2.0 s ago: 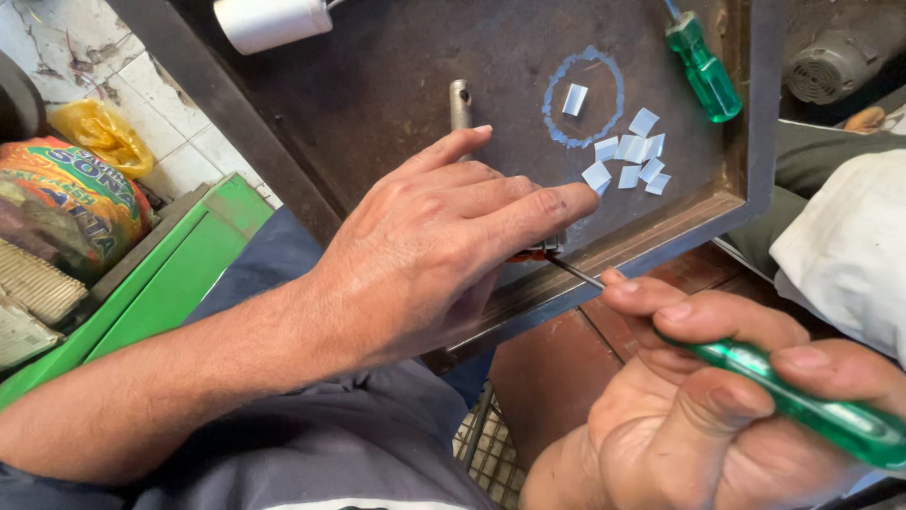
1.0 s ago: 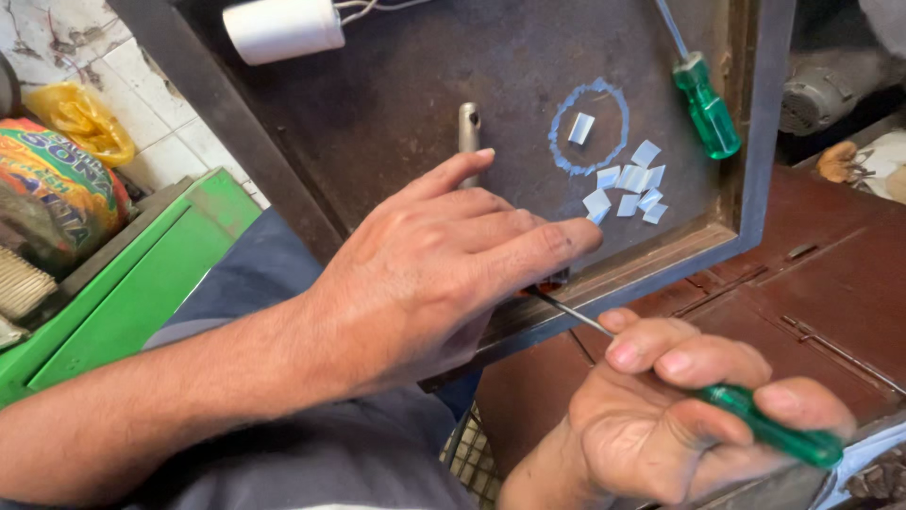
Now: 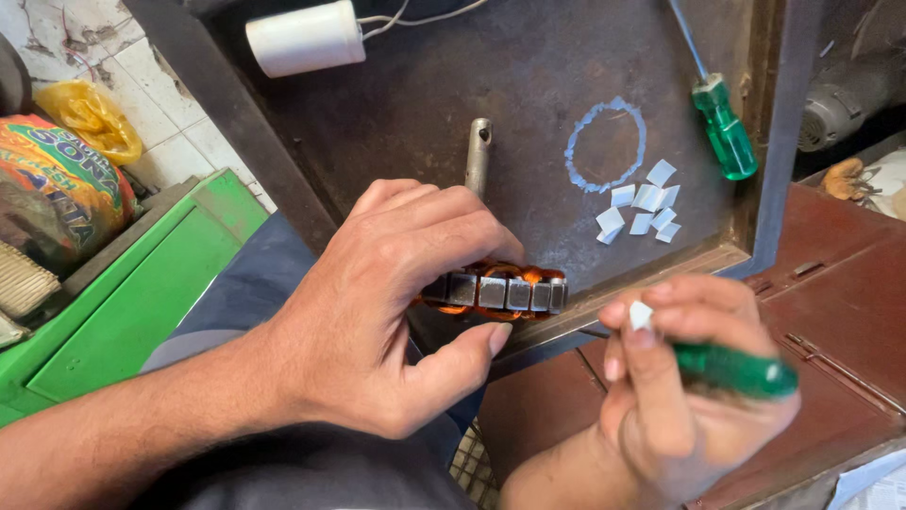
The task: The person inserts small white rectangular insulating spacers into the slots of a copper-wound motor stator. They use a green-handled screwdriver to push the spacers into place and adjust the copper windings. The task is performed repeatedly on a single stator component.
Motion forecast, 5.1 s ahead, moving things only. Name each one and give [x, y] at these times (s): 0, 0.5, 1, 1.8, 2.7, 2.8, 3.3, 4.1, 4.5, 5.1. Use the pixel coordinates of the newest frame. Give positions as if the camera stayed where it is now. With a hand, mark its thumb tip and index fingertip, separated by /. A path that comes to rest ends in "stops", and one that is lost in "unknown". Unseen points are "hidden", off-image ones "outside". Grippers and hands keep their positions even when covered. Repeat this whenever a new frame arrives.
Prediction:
copper-wound motor stator with shaft: [486, 290] [480, 279] [475, 276] [487, 280] [521, 291] [526, 299] [512, 324] outside outside outside
green-handled screwdriver: [708, 364] [610, 400] [628, 363] [613, 425] [628, 381] [631, 369] [613, 346] outside stops
small white insulating spacer: [640, 315] [557, 324] [541, 307] [562, 326] hidden hidden hidden hidden hidden hidden
left hand: [479, 352]/[508, 278] [491, 329]/[504, 273] [490, 324]/[497, 269] [487, 322]/[518, 259] [530, 321]/[534, 279] [526, 326]/[537, 285] [502, 369]/[534, 281] [429, 483]/[421, 394] outside outside
right hand: [636, 319]/[668, 320] [559, 313]/[579, 338] [560, 315]/[588, 320] [572, 363]/[582, 360] [568, 323]/[589, 304] [581, 295]/[609, 292] [532, 344]/[570, 307] [594, 296]/[611, 298] outside outside

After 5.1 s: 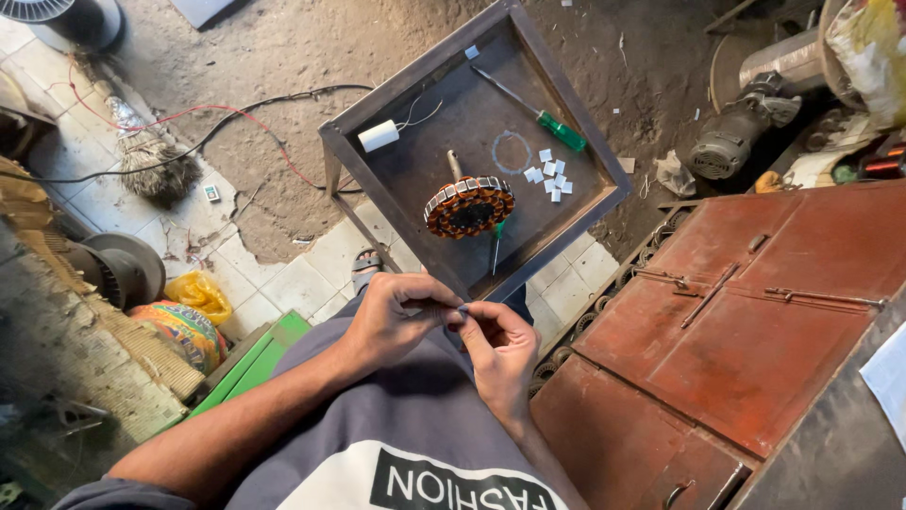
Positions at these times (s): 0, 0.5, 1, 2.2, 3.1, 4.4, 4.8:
copper-wound motor stator with shaft: [469, 207] [469, 207] [469, 207] [459, 251] [457, 228] stops
green-handled screwdriver: [497, 241] [497, 241] [497, 241] hidden [551, 208] [537, 194] [532, 209]
left hand: [451, 316]/[456, 305] [446, 305]/[452, 293] [450, 308]/[465, 288] [481, 263]/[474, 236] [471, 238]/[473, 205] [465, 242]/[472, 215] [463, 242]/[471, 215]
right hand: [459, 316]/[458, 310] [462, 308]/[459, 301] [475, 301]/[476, 296] unknown

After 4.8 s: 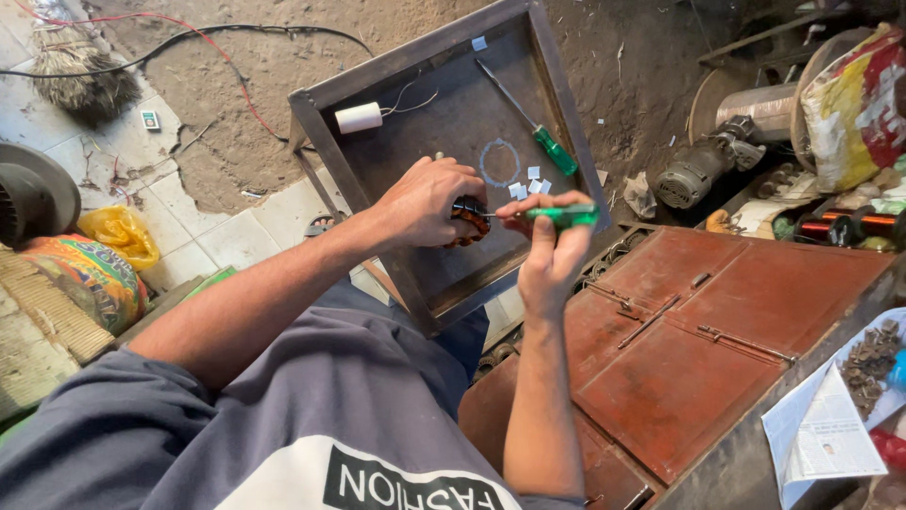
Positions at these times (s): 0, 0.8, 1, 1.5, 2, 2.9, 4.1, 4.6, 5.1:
copper-wound motor stator with shaft: [462, 222] [464, 215] [461, 202] [471, 204] [470, 199] [453, 227] [465, 194] [461, 201] [463, 203]
green-handled screwdriver: [545, 215] [555, 253] [577, 241] [584, 236] [599, 250] hidden [514, 237] [506, 236] hidden
left hand: [465, 234]/[477, 208] [461, 217]/[489, 167] [458, 217]/[476, 182] [463, 222]/[476, 191] [460, 220]/[479, 178] [460, 272]/[465, 244] [480, 203]/[470, 171] [474, 202]/[471, 180] [471, 202]/[468, 183]
right hand: [540, 214]/[553, 201] [559, 227]/[548, 219] [602, 236]/[579, 234] [598, 237]/[590, 235] [608, 236]/[593, 255] [440, 309]/[443, 310] [494, 233]/[509, 233] [482, 242]/[499, 235] [495, 244]/[500, 233]

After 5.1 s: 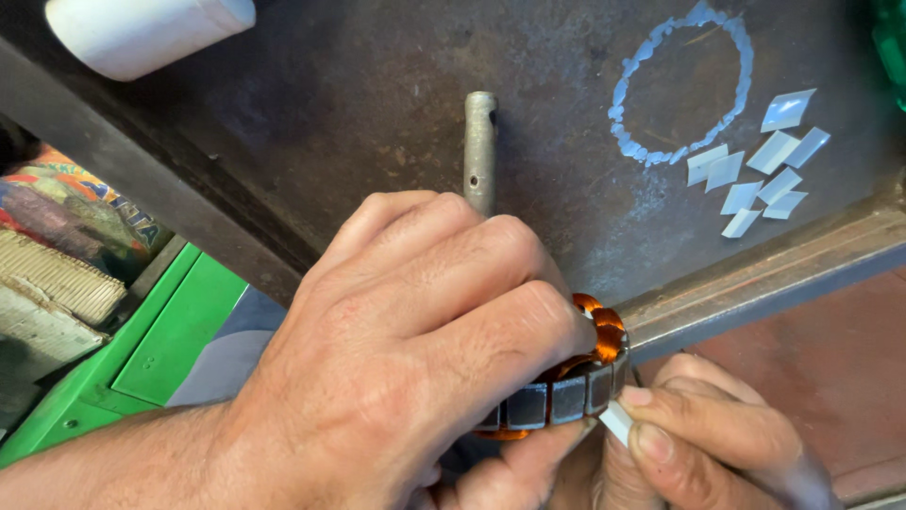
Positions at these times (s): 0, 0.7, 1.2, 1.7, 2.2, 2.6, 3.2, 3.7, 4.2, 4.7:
copper-wound motor stator with shaft: [531, 390] [559, 407] [572, 400] [566, 369] [471, 452] [442, 476] [420, 426] [438, 414] [448, 423] [448, 423]
green-handled screwdriver: hidden hidden [694, 490] [707, 473] [703, 474] outside outside outside outside hidden
small white insulating spacer: [616, 421] [618, 443] [598, 472] hidden hidden hidden hidden hidden hidden hidden
left hand: [561, 420]/[556, 358] [570, 435]/[565, 360] [588, 431]/[575, 376] [573, 408]/[574, 385] outside/[552, 475] outside outside outside/[529, 507] outside outside/[541, 508]
right hand: [626, 445]/[651, 431] [632, 457]/[638, 420] [648, 437]/[656, 408] [614, 425]/[637, 404] [556, 454]/[605, 424] outside outside outside outside outside

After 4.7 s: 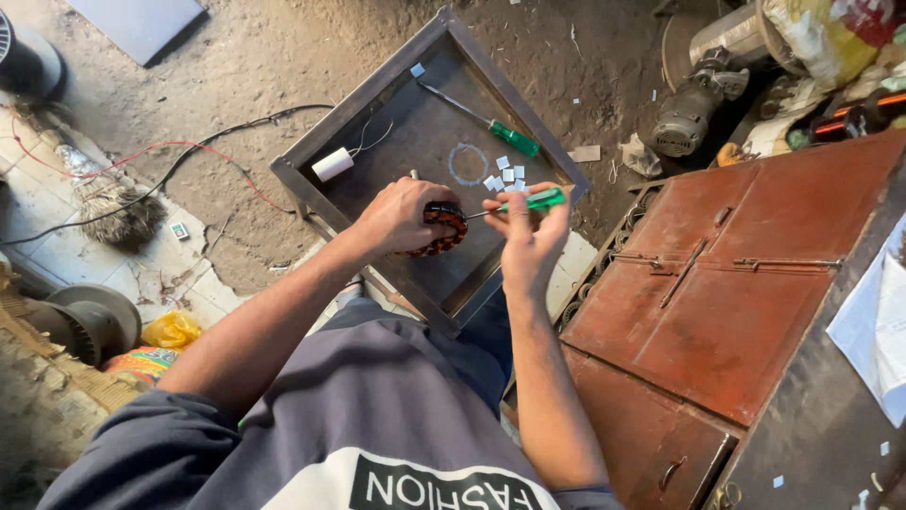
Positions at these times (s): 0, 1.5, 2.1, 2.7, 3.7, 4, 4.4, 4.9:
copper-wound motor stator with shaft: [435, 228] [439, 231] [413, 229] [414, 218] [414, 218] [414, 218] [414, 218] [420, 223]
green-handled screwdriver: [521, 204] [470, 241] stops
small white insulating spacer: hidden hidden [485, 216] [452, 314] hidden hidden [457, 254] [447, 229]
left hand: [448, 232]/[458, 206] [433, 234]/[441, 181] [418, 245]/[404, 195] [439, 322]/[440, 312] [432, 317]/[443, 300] [427, 296]/[433, 279] [424, 248]/[424, 215] [427, 210]/[426, 192]
right hand: [519, 193]/[528, 189] [473, 227]/[489, 211] [483, 217]/[485, 215] [448, 320]/[448, 314] [450, 312]/[454, 309] [440, 288]/[443, 284] [454, 246]/[456, 237] [448, 218]/[451, 216]

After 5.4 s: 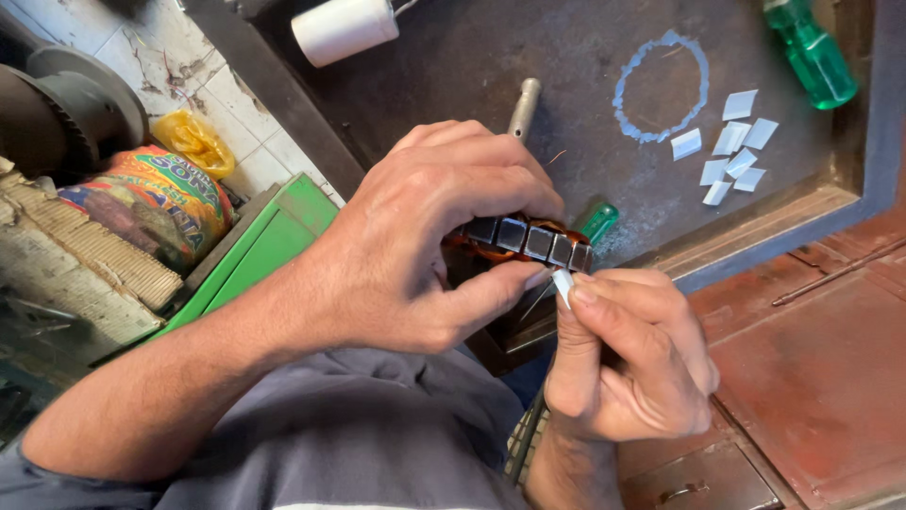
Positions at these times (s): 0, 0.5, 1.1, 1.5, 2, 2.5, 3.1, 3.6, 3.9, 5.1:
copper-wound motor stator with shaft: [510, 238] [515, 240] [515, 243] [519, 249] [520, 252] [541, 267] [521, 304] [490, 486] [476, 502] outside
small white insulating spacer: [563, 286] [565, 282] [565, 288] [573, 296] [564, 294] [556, 334] hidden hidden hidden hidden
left hand: [531, 284]/[551, 225] [526, 277]/[553, 217] [520, 281]/[545, 219] [523, 286]/[549, 222] [536, 293]/[556, 225] [533, 308]/[558, 246] [514, 353]/[536, 285] [479, 493]/[483, 359] [459, 506]/[437, 354] outside
right hand: [566, 277]/[586, 288] [562, 269]/[582, 279] [562, 289]/[580, 301] [573, 292]/[587, 308] [542, 291]/[583, 270] [573, 324]/[612, 292] [562, 355]/[653, 309] [719, 281]/[746, 279] [702, 248]/[740, 245] outside

